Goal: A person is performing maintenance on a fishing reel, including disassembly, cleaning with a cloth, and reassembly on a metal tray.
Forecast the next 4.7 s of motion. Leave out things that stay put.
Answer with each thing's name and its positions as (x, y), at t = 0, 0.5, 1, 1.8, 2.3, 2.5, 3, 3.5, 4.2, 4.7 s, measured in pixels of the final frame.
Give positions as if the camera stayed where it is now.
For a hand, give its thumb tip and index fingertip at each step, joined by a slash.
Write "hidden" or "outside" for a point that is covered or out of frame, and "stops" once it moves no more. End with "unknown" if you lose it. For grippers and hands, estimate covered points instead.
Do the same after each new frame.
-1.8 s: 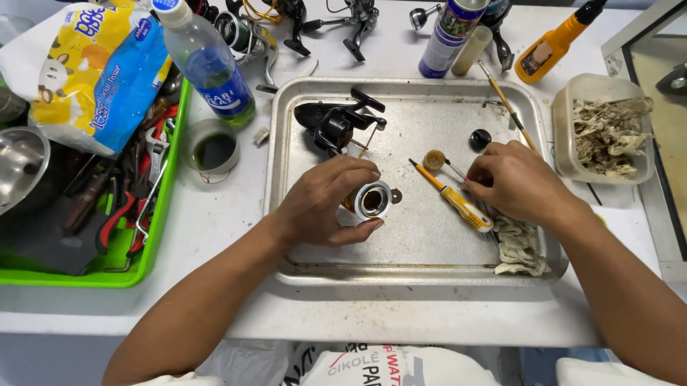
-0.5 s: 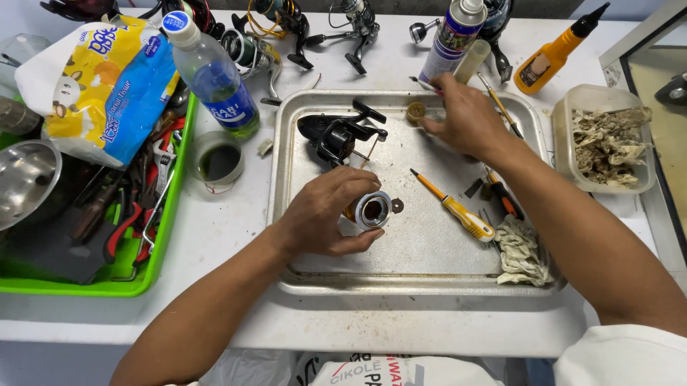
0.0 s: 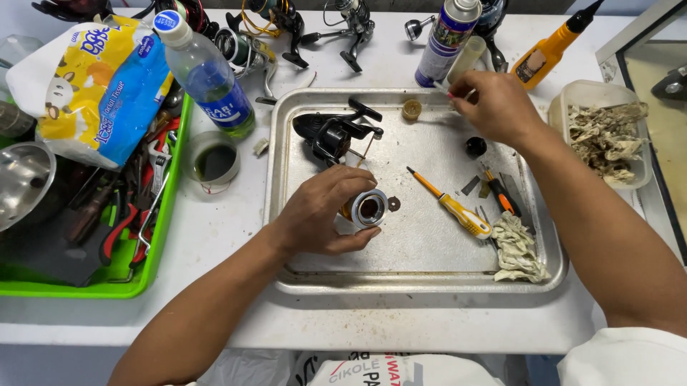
gold and silver reel spool: (365, 207) (366, 207) (368, 210) (376, 224) (380, 229) (383, 231) (373, 201) (364, 205) (346, 201) (371, 196)
small pink-handled brush: (444, 90) (439, 111) (443, 113) (453, 116) stops
left hand: (380, 229)/(372, 187) (380, 228)/(378, 186) (383, 232)/(378, 188) (388, 243)/(402, 207) (387, 250)/(407, 219) (390, 248)/(415, 211) (364, 188)/(374, 173) (358, 182)/(368, 178) (339, 169)/(356, 181) (354, 177)/(371, 171)
right hand: (452, 105)/(449, 97) (446, 121)/(443, 110) (445, 117)/(450, 103) (435, 188)/(433, 180) (433, 196)/(428, 185) (431, 196)/(427, 185) (436, 193)/(435, 191) (489, 150)/(491, 141) (494, 191)/(521, 198) (483, 209)/(475, 187)

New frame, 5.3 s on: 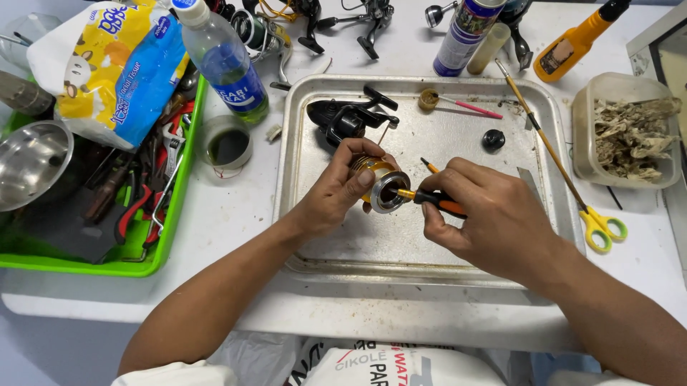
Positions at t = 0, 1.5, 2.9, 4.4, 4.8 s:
gold and silver reel spool: (381, 184) (362, 181) (381, 192) (381, 188) (370, 181)
short black and orange screwdriver: (432, 200) (443, 182) (427, 204) (429, 197) (454, 186)
dark brown drag washer: hidden (415, 173) hidden hidden (410, 199)
left hand: (369, 175)/(380, 155) (353, 166)/(366, 147) (377, 175)/(386, 165) (372, 168)/(385, 161) (354, 153)/(375, 149)
right hand: (429, 202)/(426, 190) (447, 181)/(428, 180) (416, 209)/(415, 196) (419, 201)/(410, 189) (449, 189)/(440, 177)

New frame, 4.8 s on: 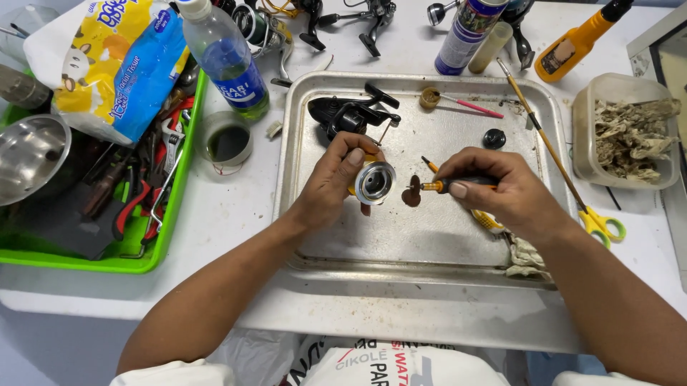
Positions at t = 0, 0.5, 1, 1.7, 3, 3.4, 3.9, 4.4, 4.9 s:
gold and silver reel spool: (371, 180) (370, 188) (370, 191) (369, 185) (384, 190) (383, 185) (380, 189) (378, 186) (382, 191)
short black and orange screwdriver: (456, 186) (449, 193) (459, 193) (414, 242) stops
crumpled stained cloth: (523, 250) hidden hidden hidden (520, 213) (411, 194) (417, 192) (408, 195) (428, 199)
dark brown drag washer: (414, 184) (412, 199) (412, 199) (412, 199) (412, 199) hidden hidden hidden hidden
left hand: (356, 152)/(376, 148) (363, 159)/(378, 158) (359, 158)/(381, 167) (366, 184)/(379, 162) (381, 199)/(392, 168) (383, 199)/(391, 165) (387, 205)/(390, 176) (383, 198)/(390, 167) (393, 213)/(386, 167)
right hand: (450, 188)/(441, 177) (439, 204)/(440, 190) (458, 205)/(455, 189) (447, 226)/(448, 208) (529, 239)/(531, 212) (397, 193)/(408, 189) (400, 194)/(412, 179) (409, 184)/(402, 187) (409, 192)/(406, 191)

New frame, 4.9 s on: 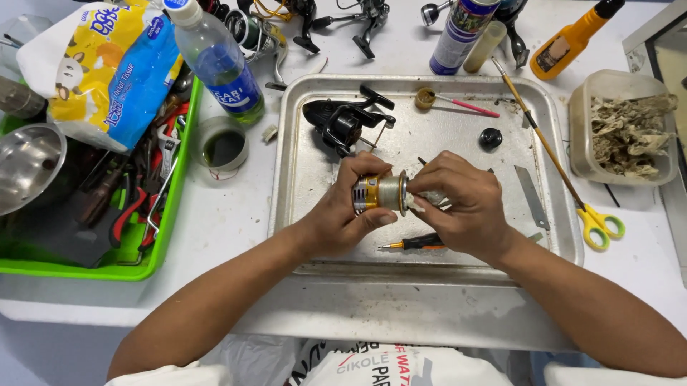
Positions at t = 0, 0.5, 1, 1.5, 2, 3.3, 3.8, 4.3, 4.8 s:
gold and silver reel spool: (381, 193) (383, 194) (393, 201) (384, 201) (388, 198) (375, 210) (371, 208) (368, 213) (366, 211)
crumpled stained cloth: (427, 199) (434, 194) (430, 186) (404, 214) (429, 199) (437, 219) (422, 217) (432, 222) (392, 226)
left hand: (392, 215)/(384, 168) (371, 228)/(375, 136) (406, 230)/(397, 181) (363, 174)/(374, 128) (397, 227)/(399, 211) (360, 175)/(385, 183) (360, 169)/(375, 184) (376, 169)/(388, 199) (372, 168)/(388, 192)
right hand: (408, 193)/(405, 192) (412, 197)/(416, 188) (407, 198)/(409, 198) (409, 201)/(407, 206) (411, 198)/(413, 194) (426, 222)/(425, 202) (399, 216)/(384, 217) (430, 212)/(428, 206) (410, 226)/(391, 214)

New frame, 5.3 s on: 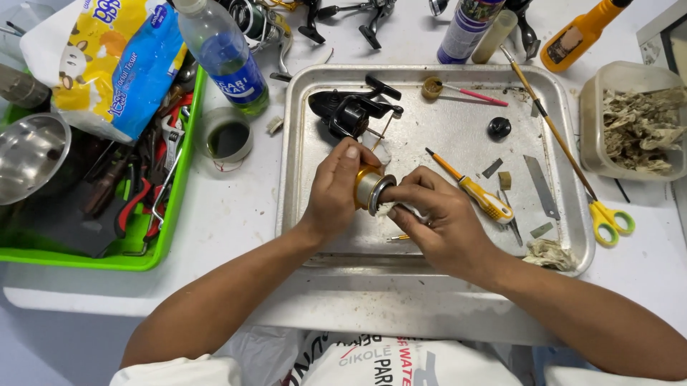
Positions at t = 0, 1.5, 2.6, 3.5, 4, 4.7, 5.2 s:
gold and silver reel spool: (371, 190) (369, 190) (373, 198) (373, 191) (380, 194) stops
crumpled stained cloth: (395, 210) (411, 211) (403, 224) (429, 209) (410, 232) (426, 195) (422, 200)
left hand: (354, 148)/(377, 165) (349, 148)/(375, 161) (359, 153)/(383, 174) (354, 148)/(381, 168) (375, 159)/(384, 173) (377, 165)/(390, 179) (374, 158)/(387, 174)
right hand: (391, 207)/(378, 195) (397, 221)/(386, 192) (390, 225)/(372, 210) (418, 200)/(401, 185) (415, 211)/(395, 196) (411, 197)/(416, 184) (411, 198)/(408, 181)

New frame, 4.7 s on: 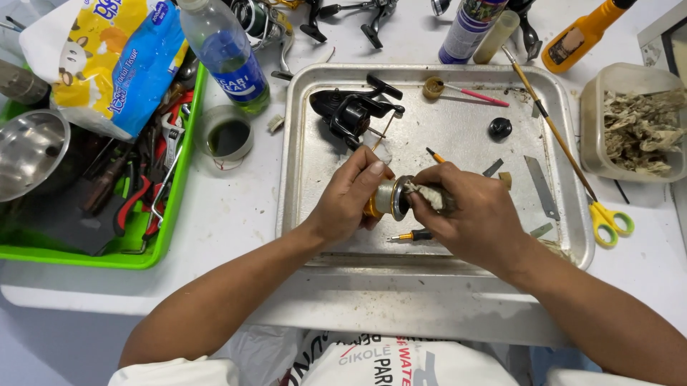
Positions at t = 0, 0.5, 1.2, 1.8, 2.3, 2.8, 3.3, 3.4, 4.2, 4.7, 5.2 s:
gold and silver reel spool: (388, 198) (386, 193) (388, 197) (393, 205) (383, 222) (387, 200) (388, 227) (379, 215) (376, 209) (381, 212) (376, 213)
crumpled stained cloth: (427, 195) (423, 199) (426, 202) (441, 207) (428, 204) (428, 221) (427, 235) (428, 230) (432, 195) (400, 262) (441, 199)
left hand: (379, 164)/(391, 179) (376, 157)/(388, 174) (390, 183)/(391, 179) (385, 217)/(393, 168) (391, 233)/(394, 201) (402, 190)/(403, 183) (397, 242)/(399, 212) (389, 224)/(388, 191) (380, 170)/(390, 182) (411, 205)/(410, 214) (364, 197)/(376, 181)
right hand: (413, 196)/(418, 184) (412, 197)/(409, 181) (408, 194)/(415, 188) (424, 201)/(410, 188) (404, 218)/(406, 228) (424, 190)/(405, 183) (398, 230)/(410, 264) (396, 221)/(407, 259) (406, 203)/(401, 197) (393, 241)/(388, 247) (417, 204)/(413, 204)

